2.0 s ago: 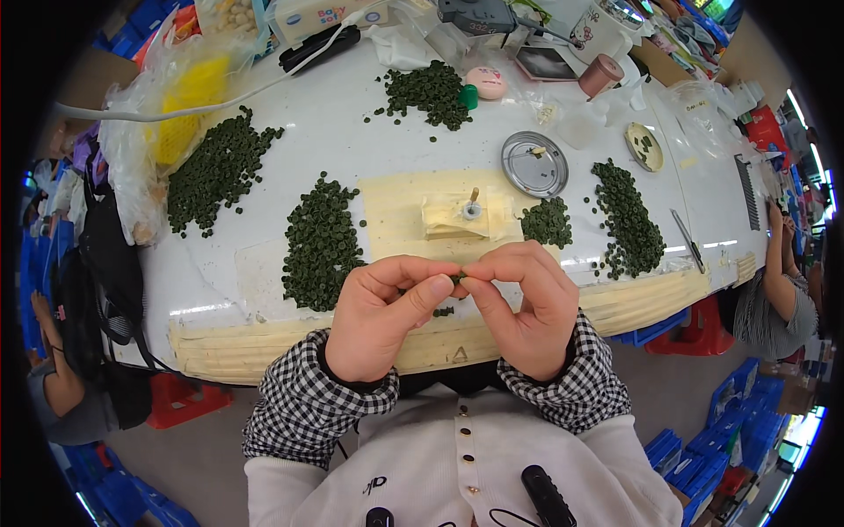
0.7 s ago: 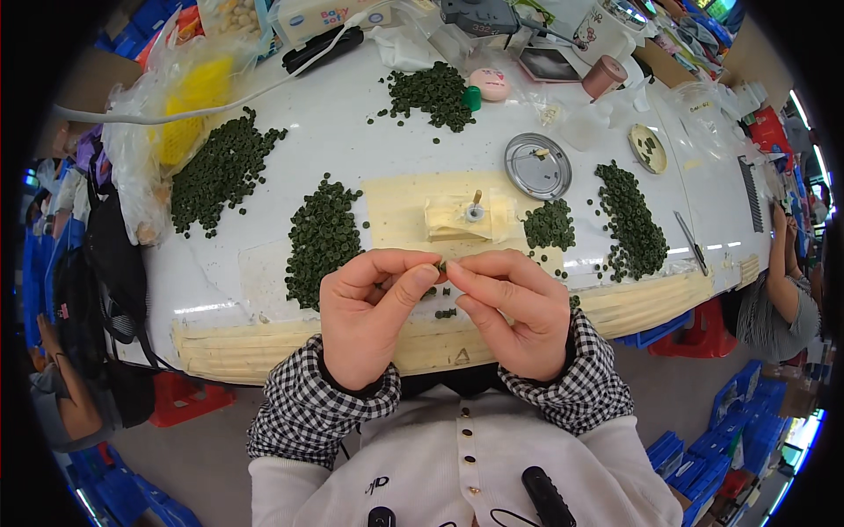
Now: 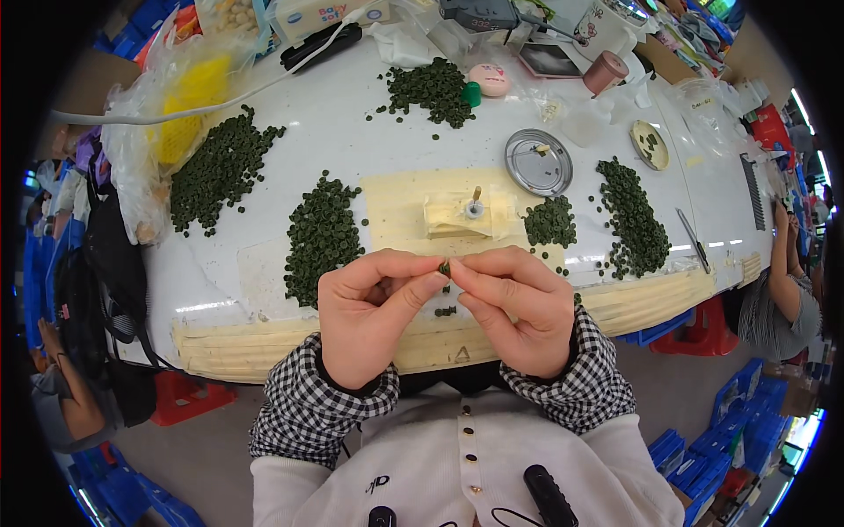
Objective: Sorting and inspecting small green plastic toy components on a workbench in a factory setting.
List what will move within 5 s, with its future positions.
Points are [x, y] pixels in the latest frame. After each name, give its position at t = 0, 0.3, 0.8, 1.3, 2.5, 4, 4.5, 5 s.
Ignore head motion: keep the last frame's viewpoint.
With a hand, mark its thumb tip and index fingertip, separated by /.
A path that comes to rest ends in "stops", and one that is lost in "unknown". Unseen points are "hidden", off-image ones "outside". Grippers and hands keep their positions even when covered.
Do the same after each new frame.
needle applicator with tan handle: [476, 194] [476, 194] [476, 194] [473, 189] [488, 207] [476, 194] stops
small green plastic wheel piece: [444, 267] [444, 272] [445, 265] [444, 262] [450, 270] [444, 290] hidden hidden
small green plastic disc: hidden hidden hidden hidden hidden [539, 263] [501, 265] [494, 269]
left hand: [435, 280]/[435, 262] [434, 285]/[436, 263] [434, 279]/[434, 257] [431, 276]/[433, 256] [440, 283]/[440, 262] [397, 251]/[436, 280] [422, 256]/[454, 254] [430, 272]/[450, 252]
right hand: [464, 297]/[451, 266] [465, 299]/[451, 269] [504, 269]/[499, 239] [487, 199]/[492, 184] [490, 200]/[505, 192] [552, 270]/[550, 259] [510, 270]/[491, 249] [500, 279]/[479, 253]

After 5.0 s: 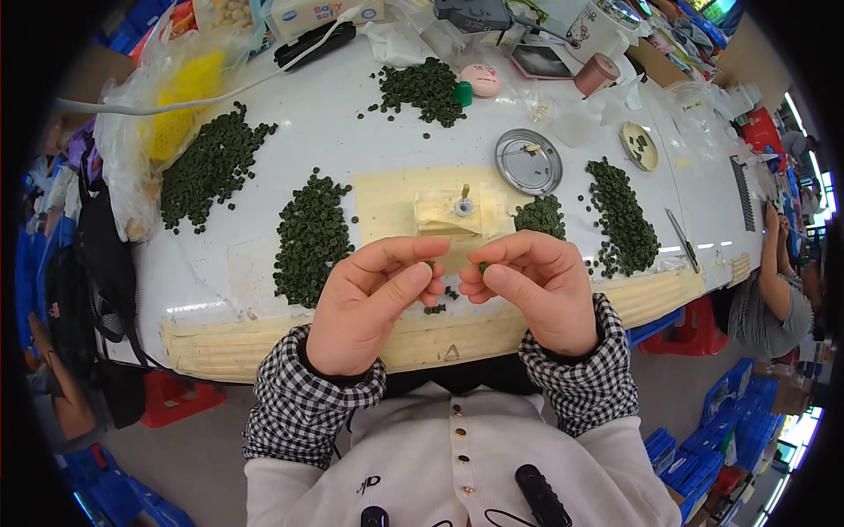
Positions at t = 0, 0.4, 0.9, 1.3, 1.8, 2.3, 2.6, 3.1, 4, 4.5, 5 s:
needle applicator with tan handle: [466, 191] [466, 191] [466, 191] [466, 191] [466, 191] [466, 191] [466, 191] [464, 188] [462, 254] [480, 191] [463, 192]
small green plastic wheel piece: [430, 265] [439, 274] [446, 278] [434, 263] stops
small green plastic disc: [483, 266] [467, 267] [452, 278] [438, 263] stops
left hand: [419, 269]/[440, 249] [425, 281]/[433, 263] [431, 286]/[433, 275] [416, 271]/[424, 258] [421, 282]/[423, 256] [422, 286]/[425, 266] [424, 284]/[425, 259] stops
right hand: [489, 276]/[468, 250] [476, 278]/[457, 259] [460, 283]/[452, 264] [456, 286]/[447, 252] [452, 295]/[442, 259] [452, 299]/[439, 264] [458, 294]/[447, 254] [472, 200]/[478, 181] [455, 259]/[467, 241] [489, 190]/[499, 180] [478, 291]/[456, 254]

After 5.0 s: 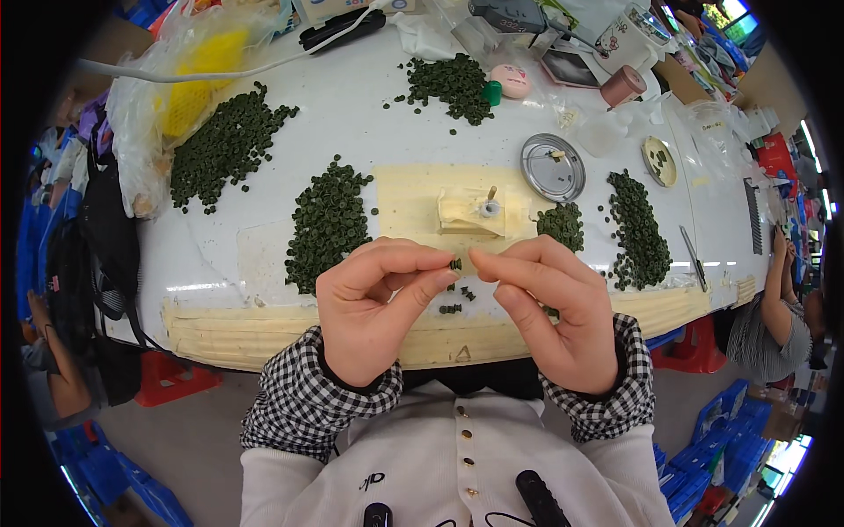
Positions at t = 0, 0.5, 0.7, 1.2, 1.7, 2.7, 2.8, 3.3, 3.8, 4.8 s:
small green plastic wheel piece: [455, 265] [460, 269] [467, 271] [423, 271] [423, 271] [423, 271] [423, 271] [423, 271] [423, 271] hidden
small green plastic disc: [459, 265] [464, 269] [470, 271] [423, 271] [423, 271] [423, 271] [423, 271] [423, 271] [423, 271] hidden
handful of green plastic pieces: hidden hidden hidden hidden [300, 280] [278, 259] [282, 259] [313, 276] [347, 295] [413, 296]
left hand: [440, 283]/[443, 258] [445, 284]/[454, 266] [454, 285]/[460, 266] [379, 289]/[359, 265] [325, 286]/[298, 253] [251, 245]/[273, 221] [256, 243]/[279, 219] [197, 258]/[207, 233] [332, 258]/[361, 245] [412, 252]/[443, 253]
right hand: [500, 294]/[482, 256] [495, 306]/[473, 269] [506, 294]/[491, 255] [545, 300]/[536, 272] [537, 309]/[527, 285] [525, 320]/[510, 297] [527, 320]/[513, 297] [530, 316]/[519, 295] [563, 281]/[571, 276] [538, 286]/[537, 270]

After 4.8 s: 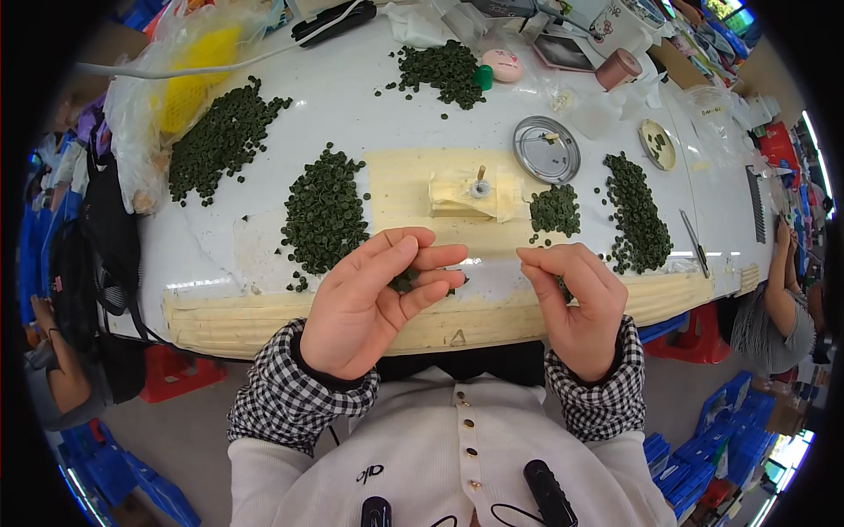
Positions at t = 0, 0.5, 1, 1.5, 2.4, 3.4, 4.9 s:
handful of green plastic pieces: [404, 279] [407, 272] [412, 273] [418, 274] [399, 262] [395, 272] [374, 274]
small green plastic wheel piece: hidden hidden [418, 253] [430, 254] [451, 256] [459, 263] [452, 252]
small green plastic disc: hidden [505, 260] [498, 263] [499, 263] [491, 261] [467, 262] [456, 252]
left hand: [401, 235]/[433, 236] [413, 226]/[442, 236] [426, 245]/[458, 233] [420, 237]/[457, 235] [433, 256]/[452, 236] [447, 277]/[449, 261] [441, 266]/[441, 245]
right hand: [531, 269]/[530, 252] [508, 269]/[499, 249] [498, 274]/[496, 255] [501, 272]/[503, 258] [490, 274]/[494, 257] [473, 272]/[477, 256] [468, 286]/[459, 248]

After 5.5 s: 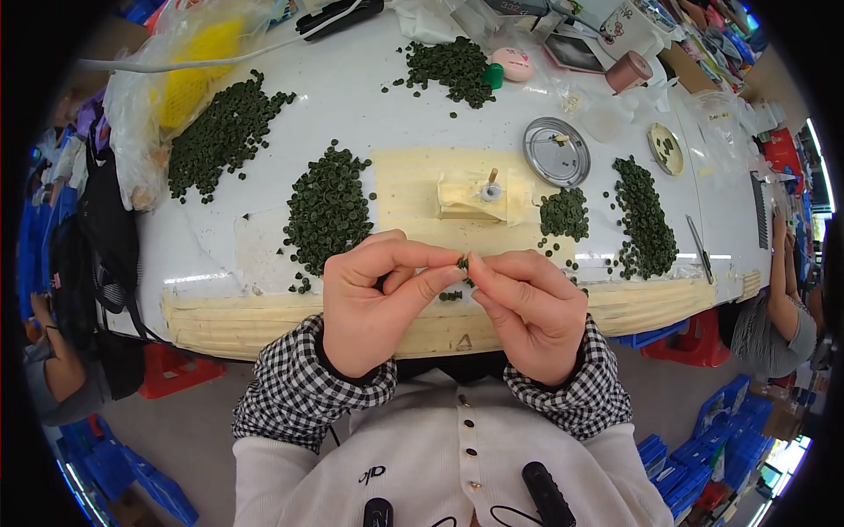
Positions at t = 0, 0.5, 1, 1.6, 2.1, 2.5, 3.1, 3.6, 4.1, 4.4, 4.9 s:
needle applicator with tan handle: [493, 175] [493, 175] [493, 175] [493, 175] [541, 200] [494, 239] [513, 178] [489, 183] stops
left hand: [452, 278]/[454, 257] [450, 279]/[454, 254] [451, 278]/[460, 255] [443, 275]/[447, 251] [446, 273]/[449, 248] [451, 275]/[452, 251] [447, 276]/[450, 252] [450, 275]/[450, 249] [441, 281]/[443, 264] [427, 273]/[433, 260] [409, 240]/[433, 223]
right hand: [480, 292]/[467, 260] [486, 293]/[473, 259] [485, 296]/[470, 264] [524, 214]/[532, 180] [548, 199]/[556, 187] [500, 239]/[497, 230] [518, 180]/[525, 171] [508, 259]/[501, 231] [554, 256]/[555, 232] [560, 261]/[565, 254] [544, 268]/[541, 252]

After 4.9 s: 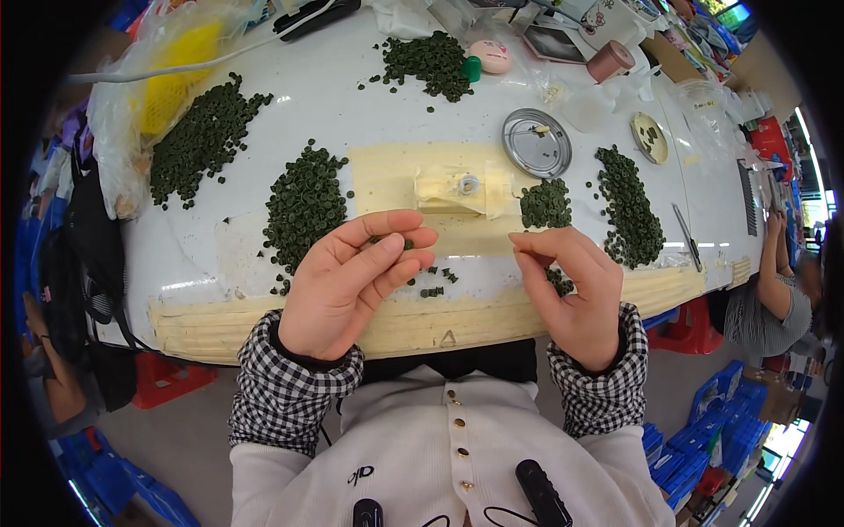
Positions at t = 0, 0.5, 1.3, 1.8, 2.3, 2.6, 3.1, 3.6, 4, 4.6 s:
handful of green plastic pieces: hidden hidden [371, 256] [377, 269] [372, 274] [361, 265] [353, 273] stops
small green plastic wheel piece: [407, 244] [410, 247] [415, 252] [425, 267] [434, 275] [421, 262] [425, 249] [428, 250] [432, 253] [428, 243]
small green plastic disc: hidden [464, 265] [466, 259] [449, 267] [442, 273] [425, 262] [431, 249] [432, 250] [435, 252] [432, 243]
left hand: [387, 237]/[411, 219] [398, 240]/[423, 237] [395, 250]/[416, 233] [417, 283]/[420, 253] [431, 290]/[420, 273] [424, 271]/[410, 253] [415, 271]/[411, 249] [415, 265]/[417, 244] [414, 268]/[416, 252] [411, 264]/[409, 246]
right hand: [526, 260]/[523, 244] [468, 284]/[459, 254] [470, 277]/[460, 249] [455, 284]/[447, 255] [446, 288]/[438, 261] [445, 291]/[425, 253] [453, 283]/[433, 244] [457, 283]/[434, 247] [470, 286]/[437, 249] [479, 194]/[481, 169]

